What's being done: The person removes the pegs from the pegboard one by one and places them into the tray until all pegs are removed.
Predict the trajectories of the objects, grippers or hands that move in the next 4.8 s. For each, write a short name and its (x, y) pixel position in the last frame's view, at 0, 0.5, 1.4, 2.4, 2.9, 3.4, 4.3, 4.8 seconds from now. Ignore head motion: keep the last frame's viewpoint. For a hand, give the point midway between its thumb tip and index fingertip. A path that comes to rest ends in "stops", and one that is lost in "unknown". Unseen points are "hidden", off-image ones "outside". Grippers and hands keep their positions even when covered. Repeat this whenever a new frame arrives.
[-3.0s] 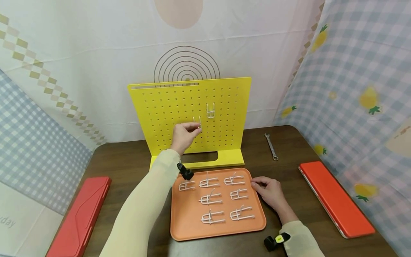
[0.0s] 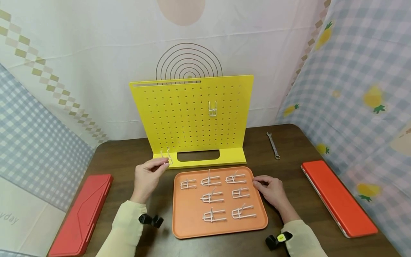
small white wire peg hook: (166, 157) (170, 179) (183, 198) (188, 199) stops
left hand: (170, 162) (171, 180) (183, 191) (190, 195) (191, 196) (191, 196) (189, 170) (202, 132)

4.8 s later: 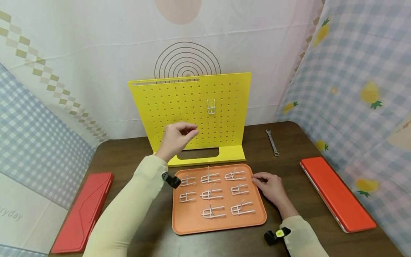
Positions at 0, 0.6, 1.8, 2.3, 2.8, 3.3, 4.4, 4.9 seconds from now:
small white wire peg hook: (211, 108) (212, 108) (212, 106) (213, 105) (212, 105) (209, 106) (169, 158) (164, 177)
left hand: (200, 130) (214, 112) (218, 108) (218, 108) (217, 107) (211, 105) (168, 152) (161, 174)

